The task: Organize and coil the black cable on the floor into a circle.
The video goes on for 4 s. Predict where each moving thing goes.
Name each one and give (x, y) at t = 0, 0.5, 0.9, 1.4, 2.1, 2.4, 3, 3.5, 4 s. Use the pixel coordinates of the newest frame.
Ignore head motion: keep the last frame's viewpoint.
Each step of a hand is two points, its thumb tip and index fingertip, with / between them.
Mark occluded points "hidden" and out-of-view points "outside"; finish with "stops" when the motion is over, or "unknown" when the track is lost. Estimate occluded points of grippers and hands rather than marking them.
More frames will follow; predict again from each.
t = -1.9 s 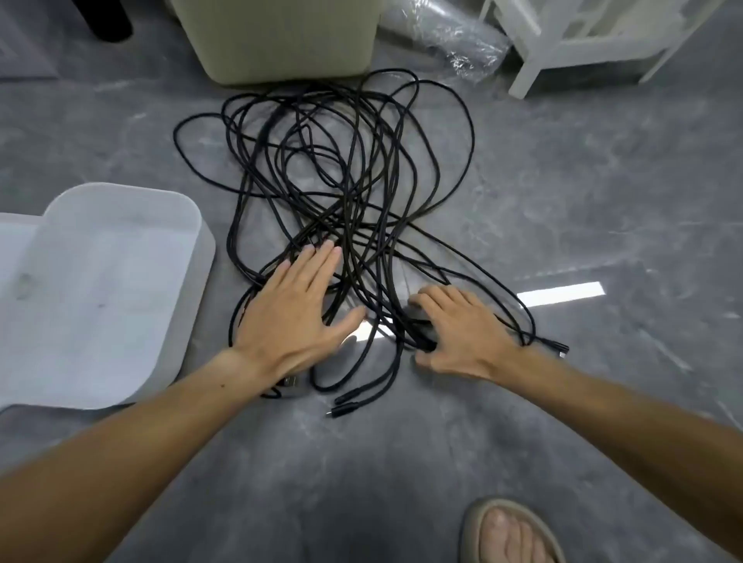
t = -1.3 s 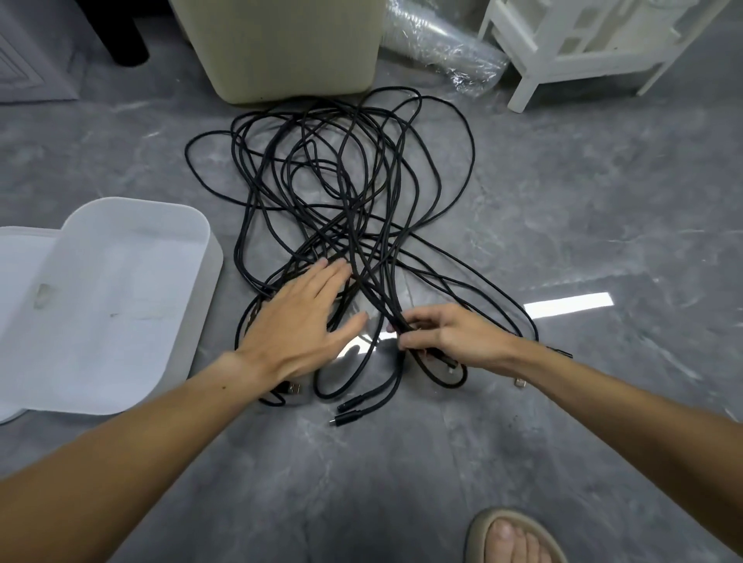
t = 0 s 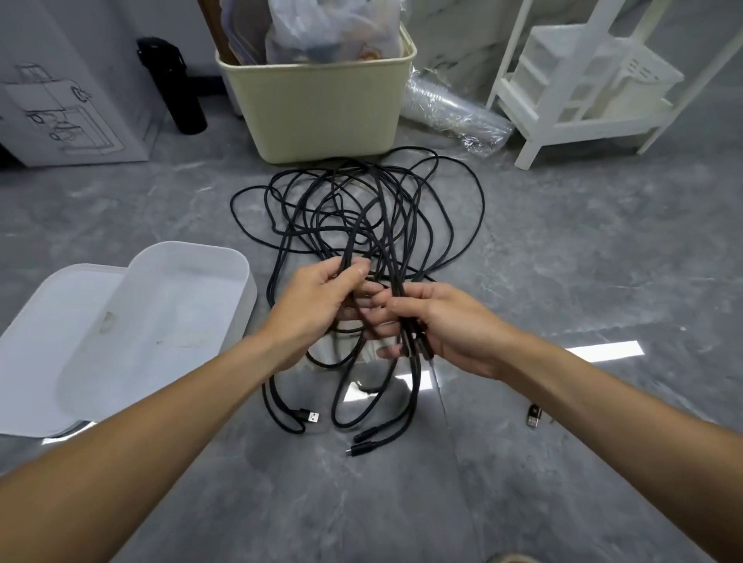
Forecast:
long black cable: (374, 273) (371, 241) (362, 119) hidden hidden hidden hidden hidden hidden
left hand: (362, 265)/(375, 269) (350, 252)/(339, 229) outside/(354, 24) unknown
right hand: (381, 305)/(363, 306) (402, 205)/(386, 230) outside unknown

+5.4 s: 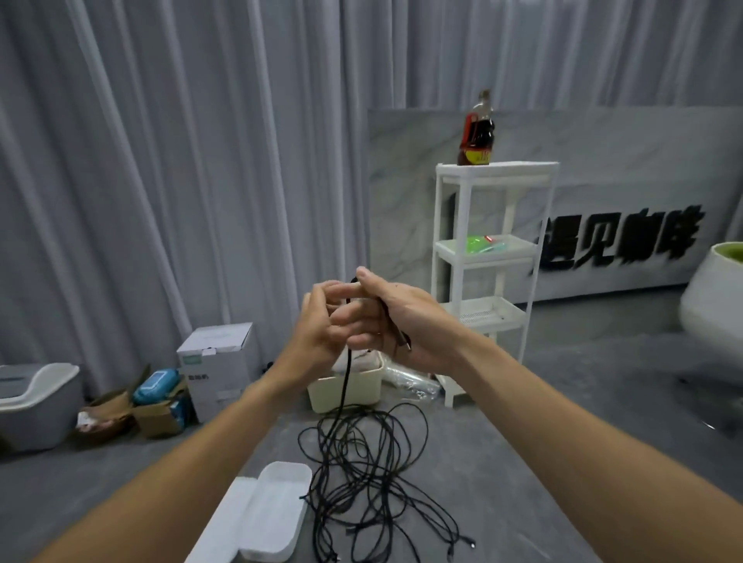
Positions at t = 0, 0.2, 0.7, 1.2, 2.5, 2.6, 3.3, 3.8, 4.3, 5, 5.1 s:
long black cable: (348, 377) (348, 384) (365, 425) (392, 479) outside outside outside outside outside outside outside
left hand: (366, 316)/(353, 298) (364, 306)/(367, 299) (396, 334)/(420, 312) (354, 390)/(357, 365) outside outside outside outside outside outside outside
right hand: (353, 269)/(325, 296) (350, 252)/(316, 273) (334, 346)/(287, 273) (342, 431)/(276, 325) (388, 556)/(384, 503) (385, 559)/(376, 509) outside outside outside (384, 543)/(379, 511) (386, 541)/(382, 513)

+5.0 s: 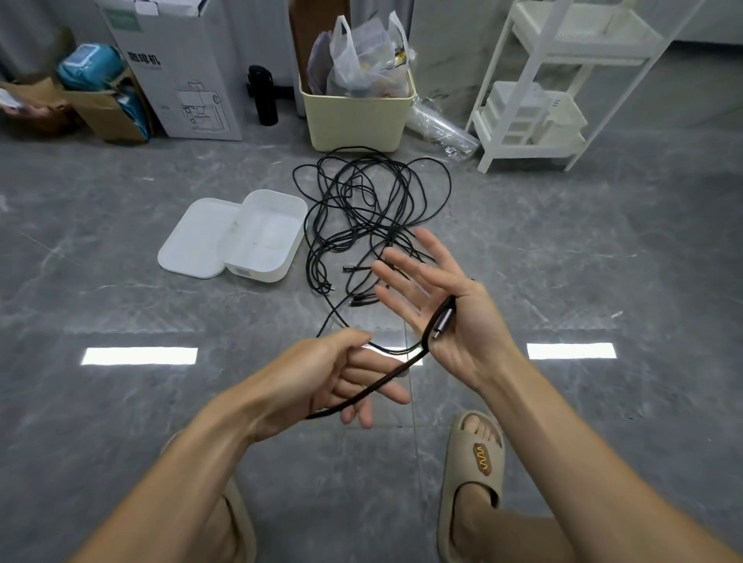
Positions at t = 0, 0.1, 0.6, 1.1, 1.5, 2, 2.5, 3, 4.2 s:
long black cable: (424, 337) (427, 335) (386, 363) (408, 363) (439, 320) (456, 301) (419, 347) (404, 340) (455, 302)
left hand: (367, 334)/(407, 378) (368, 331)/(409, 376) (385, 342)/(355, 354) (397, 305)/(410, 323) (366, 303)/(429, 336) (386, 310)/(451, 372) (406, 339)/(403, 348) (363, 289)/(382, 291) (414, 367)/(406, 364)
right hand: (409, 270)/(405, 231) (411, 269)/(408, 235) (350, 308)/(313, 403) (350, 348)/(293, 317) (429, 257)/(425, 197) (452, 238)/(486, 186) (368, 337)/(356, 374) (396, 253)/(293, 338) (411, 268)/(409, 223)

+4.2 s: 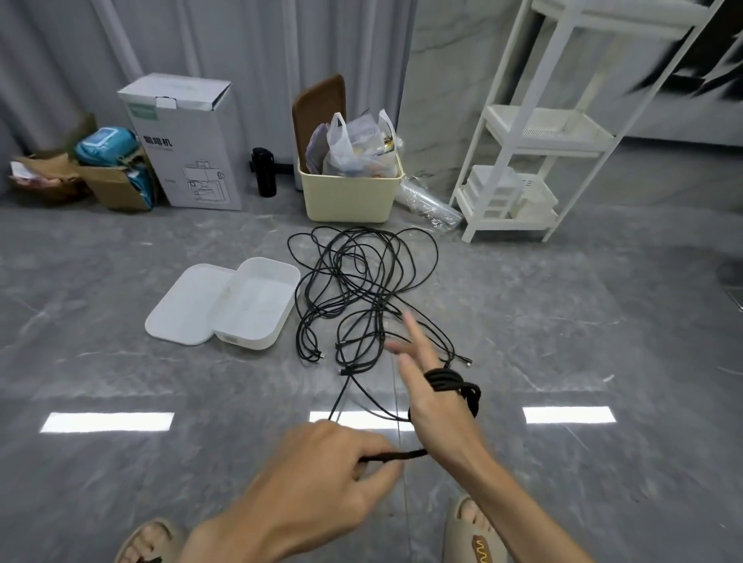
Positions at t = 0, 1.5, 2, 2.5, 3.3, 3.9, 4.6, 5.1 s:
long black cable: (443, 389) (442, 389) (398, 472) (421, 417) (470, 365) (423, 410) (397, 435) (437, 384)
left hand: (404, 462)/(395, 456) (392, 421)/(419, 453) (352, 387)/(340, 442) (335, 353)/(387, 378) (410, 434)/(446, 481) (399, 434)/(404, 498) (358, 391)/(390, 411) (358, 392)/(416, 437)
right hand: (400, 352)/(398, 307) (433, 344)/(454, 290) (332, 400)/(311, 496) (386, 369)/(314, 349) (488, 330)/(497, 297) (385, 405)/(362, 409) (357, 392)/(279, 378) (439, 330)/(429, 289)

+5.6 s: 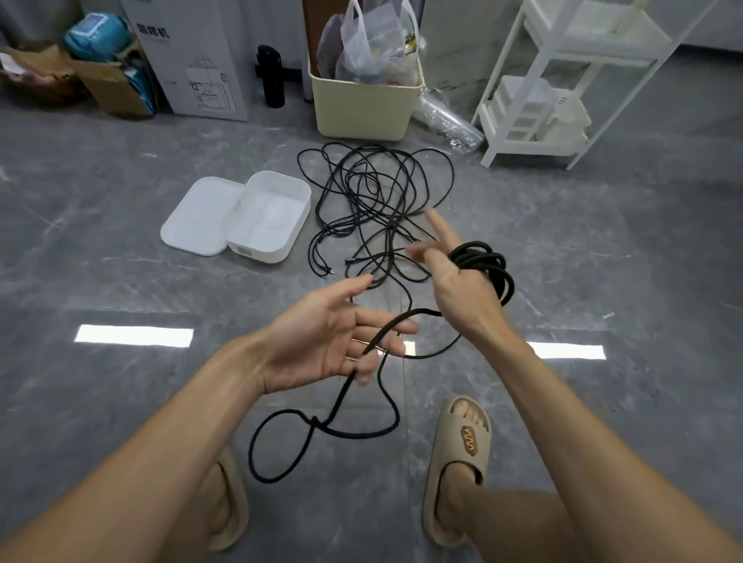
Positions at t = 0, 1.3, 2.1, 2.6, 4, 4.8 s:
long black cable: (470, 269) (433, 292) (442, 277) (417, 307) (431, 276) (428, 274)
left hand: (375, 278)/(418, 336) (357, 345)/(407, 316) (360, 339)/(385, 349) (378, 336)/(377, 330) (358, 270)/(382, 280) (329, 265)/(333, 266)
right hand: (428, 249)/(422, 208) (423, 244)/(392, 174) (404, 270)/(382, 214) (350, 314)/(386, 338) (365, 275)/(368, 289) (366, 290)/(373, 295)

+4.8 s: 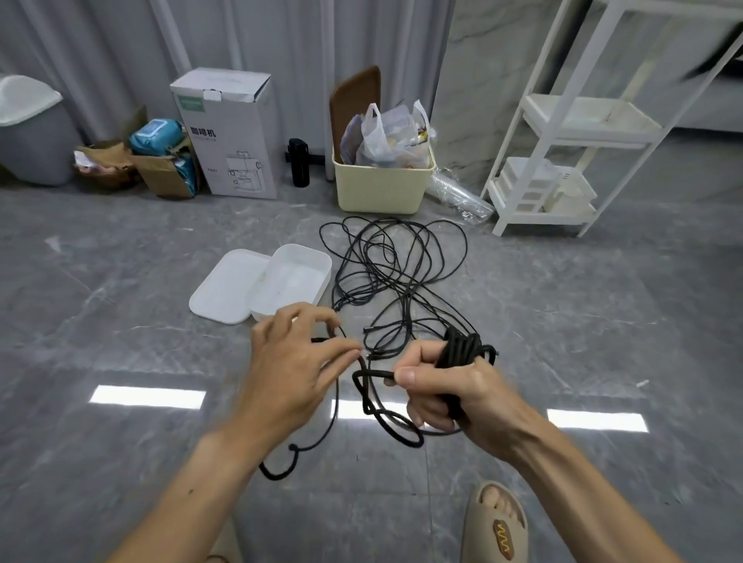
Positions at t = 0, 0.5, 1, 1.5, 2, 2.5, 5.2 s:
long black cable: (453, 362) (466, 354) (474, 346) (463, 359) (461, 368) (469, 352) (454, 375)
left hand: (355, 350)/(358, 349) (408, 397)/(414, 375) (358, 406)/(407, 358) (328, 315)/(309, 339) (329, 327)/(342, 337) (275, 336)/(307, 331) (404, 373)/(451, 404)
right hand: (393, 382)/(400, 386) (420, 332)/(412, 340) (416, 337)/(414, 352) (410, 364)/(408, 389) (422, 347)/(419, 354) (437, 330)/(429, 342) (455, 332)/(446, 269)

